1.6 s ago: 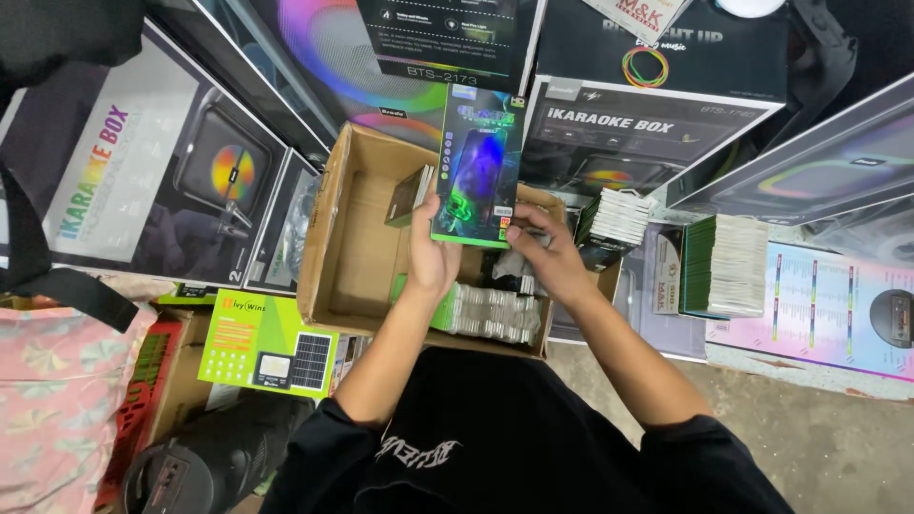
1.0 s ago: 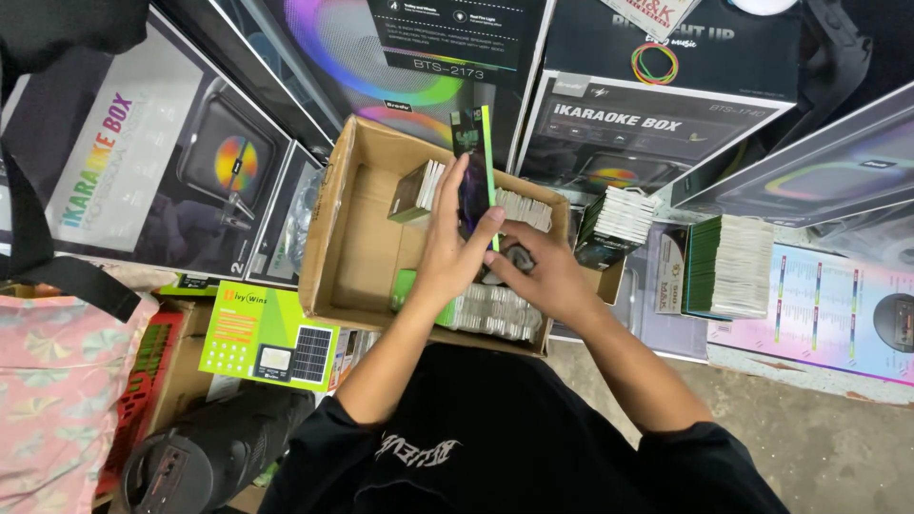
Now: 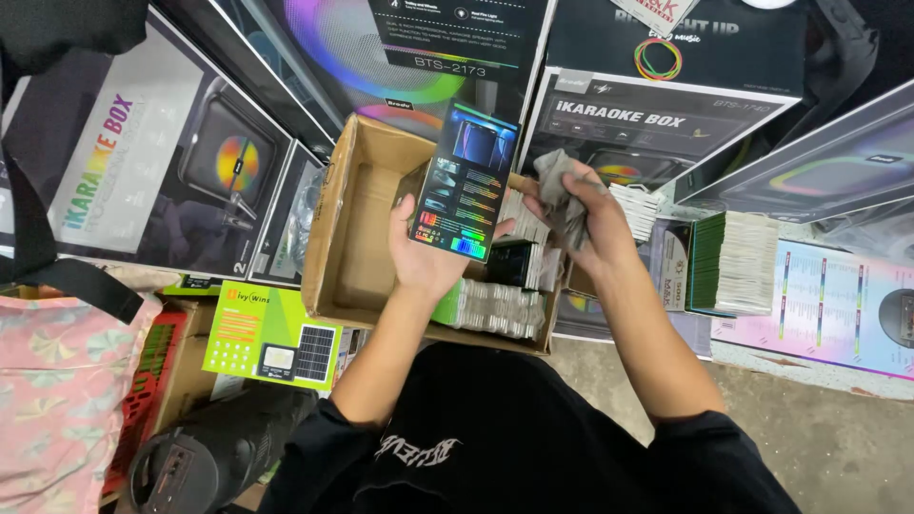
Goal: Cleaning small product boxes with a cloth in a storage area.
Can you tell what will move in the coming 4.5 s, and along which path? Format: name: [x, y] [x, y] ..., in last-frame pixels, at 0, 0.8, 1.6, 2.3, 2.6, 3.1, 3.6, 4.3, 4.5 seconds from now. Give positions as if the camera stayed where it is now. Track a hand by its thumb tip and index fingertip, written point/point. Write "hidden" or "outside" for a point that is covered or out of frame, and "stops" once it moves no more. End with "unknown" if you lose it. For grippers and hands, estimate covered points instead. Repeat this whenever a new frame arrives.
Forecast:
black and green screen protector box: [464, 181] [486, 191] [486, 204] [497, 171] [493, 167] [482, 168] [477, 175] [486, 181] [485, 179]
gray cleaning cloth: [560, 197] [526, 146] [501, 111] [475, 158] [458, 185] [472, 211] [485, 237] [557, 142] [544, 144]
left hand: [404, 193]/[467, 167] [443, 204]/[483, 176] [448, 200]/[492, 180] [439, 193]/[482, 178] [427, 188]/[475, 180] [408, 191]/[494, 199] [391, 192]/[479, 176] [400, 200]/[485, 177] [403, 201]/[485, 177]
right hand: [569, 176]/[556, 157] [522, 159]/[520, 127] [507, 152]/[501, 107] [484, 203]/[472, 163] [469, 232]/[453, 196] [458, 271]/[435, 243] [504, 241]/[481, 226] [568, 139]/[560, 117] [541, 152]/[539, 121]

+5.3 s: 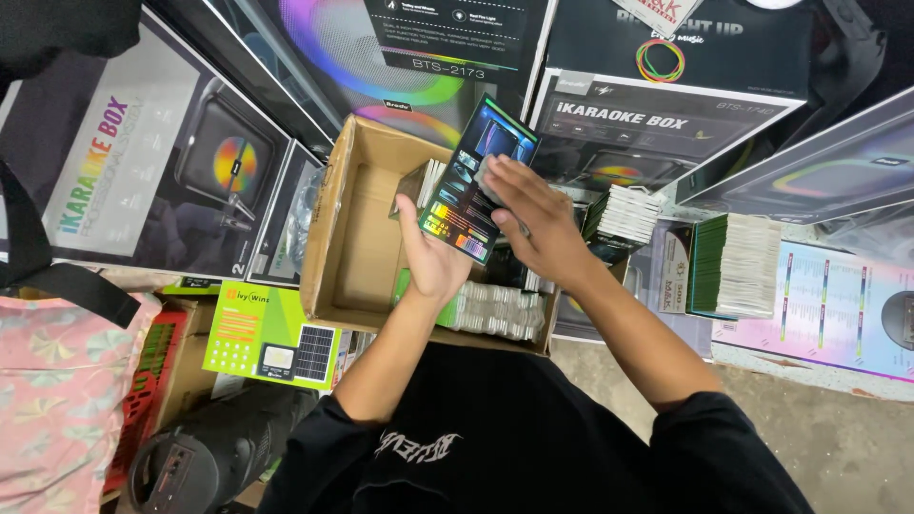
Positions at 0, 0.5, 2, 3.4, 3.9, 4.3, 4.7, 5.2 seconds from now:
black and green screen protector box: [474, 180] [476, 167] [455, 172] [441, 190] [418, 189] [420, 177] [441, 156] [443, 153]
gray cleaning cloth: [487, 180] [460, 231] [540, 224] [499, 150] [449, 143] [426, 166] [415, 203] [415, 249]
left hand: [398, 195]/[469, 172] [394, 191]/[464, 180] [405, 203]/[447, 172] [436, 241]/[432, 186] [415, 227]/[414, 174] [416, 216]/[413, 164] [424, 212]/[429, 155] [436, 217]/[430, 152]
right hand: [495, 213]/[487, 175] [470, 259]/[457, 232] [545, 223]/[531, 196] [492, 148]/[490, 120] [452, 153]/[438, 123] [432, 177]/[415, 146] [421, 212]/[407, 183] [425, 258]/[399, 233]

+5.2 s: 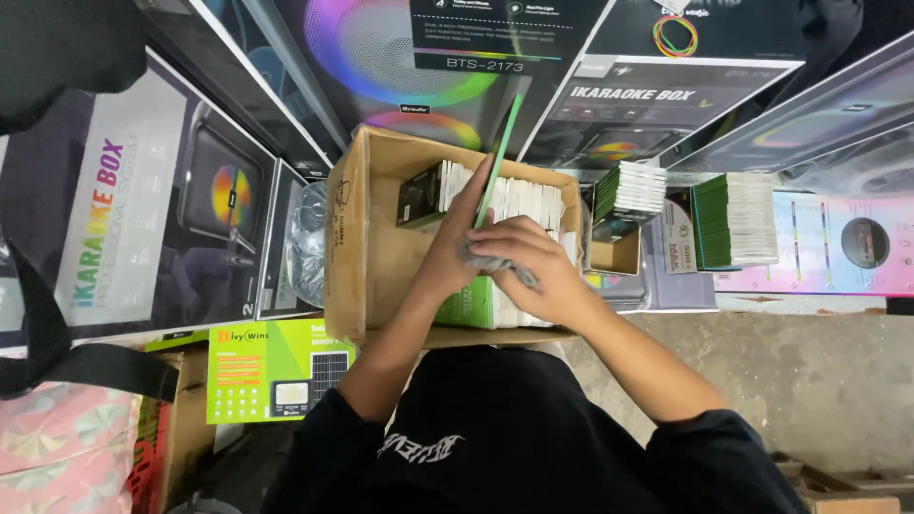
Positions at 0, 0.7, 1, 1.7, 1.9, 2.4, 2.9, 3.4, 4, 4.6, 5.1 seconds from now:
black and green screen protector box: [498, 160] [492, 171] [488, 170] [497, 183] [492, 186] [486, 197] [481, 199] [480, 205] [466, 189] [463, 179] [462, 190]
gray cleaning cloth: [494, 263] [527, 254] [526, 252] [545, 254] [538, 256] [516, 264] [544, 163] [512, 145] [479, 205] [464, 279] [518, 250]
left hand: [496, 226]/[487, 161] [497, 210]/[473, 157] [499, 230]/[463, 159] [479, 210]/[462, 168] [473, 215]/[470, 168] [466, 214]/[474, 189] [460, 215]/[468, 192] [462, 217]/[469, 193] [448, 206]/[456, 190] [440, 204]/[452, 184] [438, 207]/[455, 199]
right hand: [503, 271]/[478, 249] [530, 215]/[505, 204] [534, 218]/[509, 203] [549, 226]/[532, 206] [537, 232]/[521, 210] [511, 241]/[492, 218] [535, 161]/[533, 130] [520, 160]/[503, 125] [488, 222]/[465, 188] [472, 289]/[447, 267] [516, 247]/[504, 241]

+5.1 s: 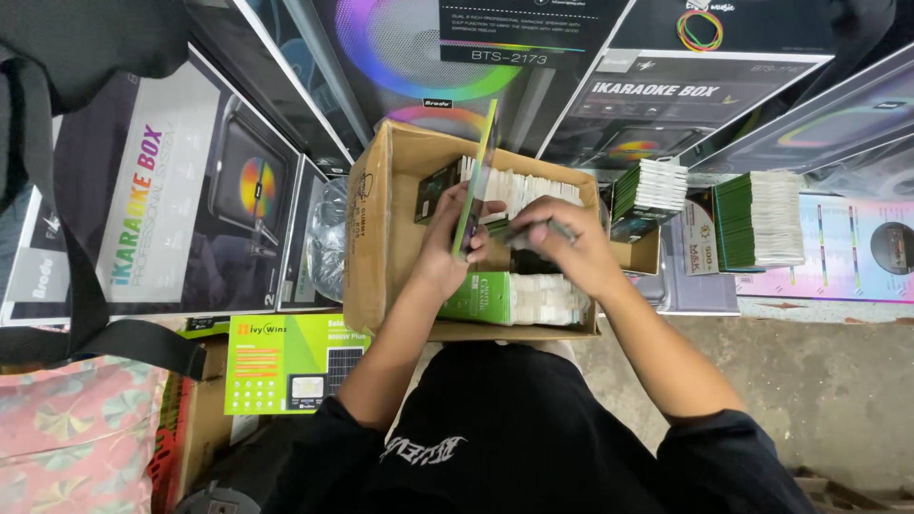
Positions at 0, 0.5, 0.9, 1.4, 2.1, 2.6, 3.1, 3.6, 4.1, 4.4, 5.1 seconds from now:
black and green screen protector box: [477, 178] [488, 194] [509, 223] [578, 238] [688, 217] [696, 220] [681, 218] stops
gray cleaning cloth: [534, 236] [553, 237] [567, 246] [625, 245] [741, 230] [743, 224] [716, 241] [711, 248] [706, 248] [698, 248] [704, 236]
left hand: [454, 196]/[471, 189] [468, 211]/[509, 203] [495, 249]/[513, 238] [537, 245]/[543, 237] [659, 239]/[644, 221] [668, 240]/[651, 217] [666, 246]/[645, 218] [662, 256]/[640, 224] [681, 231]/[650, 196] [678, 231]/[647, 199] [681, 233]/[655, 167]
right hand: [531, 232]/[519, 227] [543, 199]/[526, 189] [558, 209]/[555, 210] [622, 225]/[620, 226] [724, 218]/[722, 217] [740, 215]/[742, 204] [715, 233]/[722, 216] [705, 238]/[716, 214] [698, 238]/[714, 208] [691, 240]/[706, 210] [686, 227]/[720, 174]

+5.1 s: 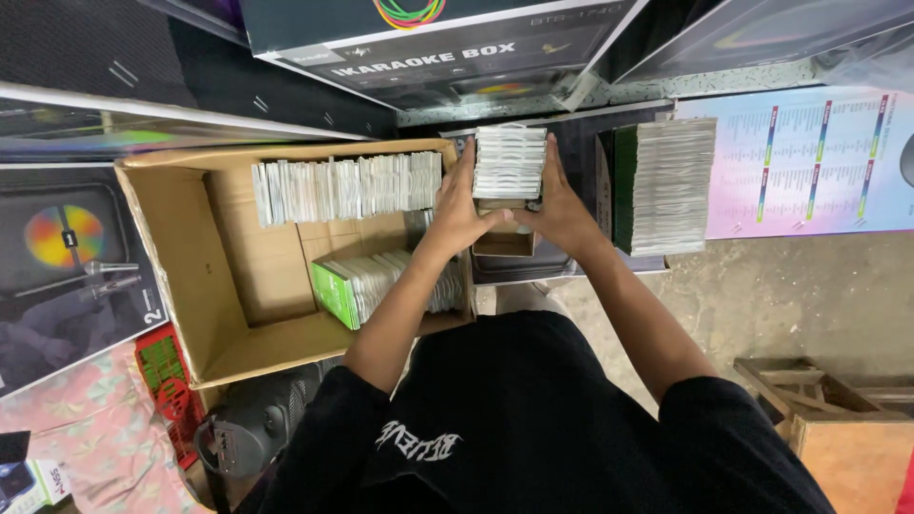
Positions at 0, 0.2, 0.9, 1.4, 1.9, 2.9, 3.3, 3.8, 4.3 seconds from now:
black and green screen protector box: [507, 197] [506, 197] [507, 201] [506, 199] [507, 197] [488, 189] stops
gray cleaning cloth: [527, 223] [526, 224] [524, 225] [518, 221] [519, 221] [525, 262] [511, 275] [493, 275] [465, 277]
black and green screen protector box with hang tab: hidden hidden hidden hidden hidden [411, 230] [411, 230] [415, 237] [410, 259]
left hand: [510, 215]/[466, 138] [512, 210]/[469, 135] [509, 208]/[471, 139] [509, 206]/[469, 136] [507, 207]/[470, 135] [440, 243]/[405, 240] [447, 256]/[417, 246] [441, 273]/[423, 246] [427, 289]/[409, 275]
right hand: [503, 214]/[556, 135] [504, 209]/[553, 131] [504, 209]/[545, 136] [500, 205]/[546, 133] [504, 205]/[547, 133] [531, 246]/[521, 235] [513, 253]/[502, 246] [493, 254]/[487, 245] [464, 258]/[460, 248]

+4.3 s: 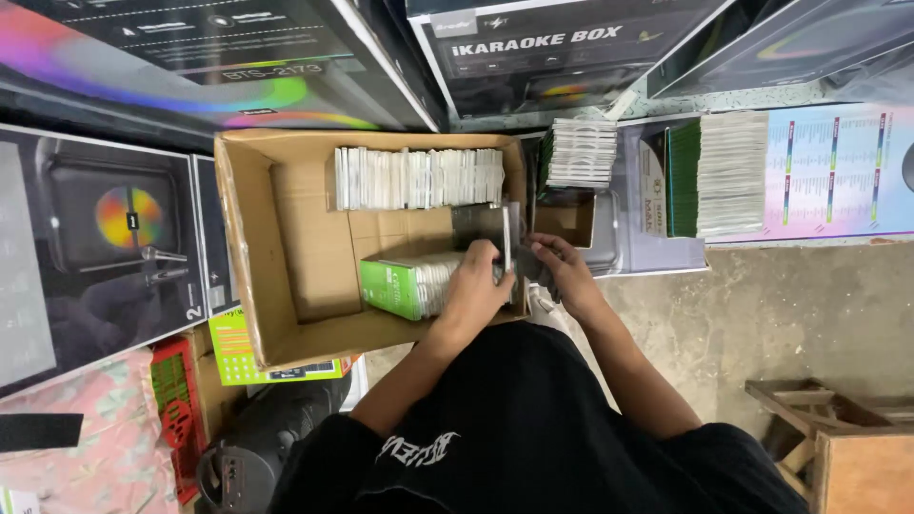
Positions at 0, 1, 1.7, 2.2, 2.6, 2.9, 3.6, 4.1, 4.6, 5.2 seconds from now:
gray cleaning cloth: [536, 266] [434, 261] [363, 257] [311, 174] [154, 167] [175, 209] [215, 170] [232, 138] [341, 85] [400, 131]
black and green screen protector box with hang tab: [500, 237] [360, 174] [254, 127] [245, 120] [246, 136] [252, 142] [256, 162] [252, 159] [250, 162] [281, 173]
left hand: [511, 269]/[494, 255] [348, 195]/[331, 152] [248, 156]/[245, 116] [243, 171]/[237, 127] [245, 189]/[228, 144] [256, 200]/[241, 159] [256, 216]/[247, 172] [253, 217]/[241, 174] [252, 198]/[250, 162] [234, 185]/[260, 168]
right hand: [537, 246]/[529, 238] [432, 234]/[422, 212] [352, 247]/[342, 200] [302, 172]/[286, 135] [212, 187]/[128, 163] [212, 209]/[133, 200] [258, 180]/[194, 179] [258, 134]/[196, 122] [330, 84]/[327, 45] [401, 100]/[384, 80]

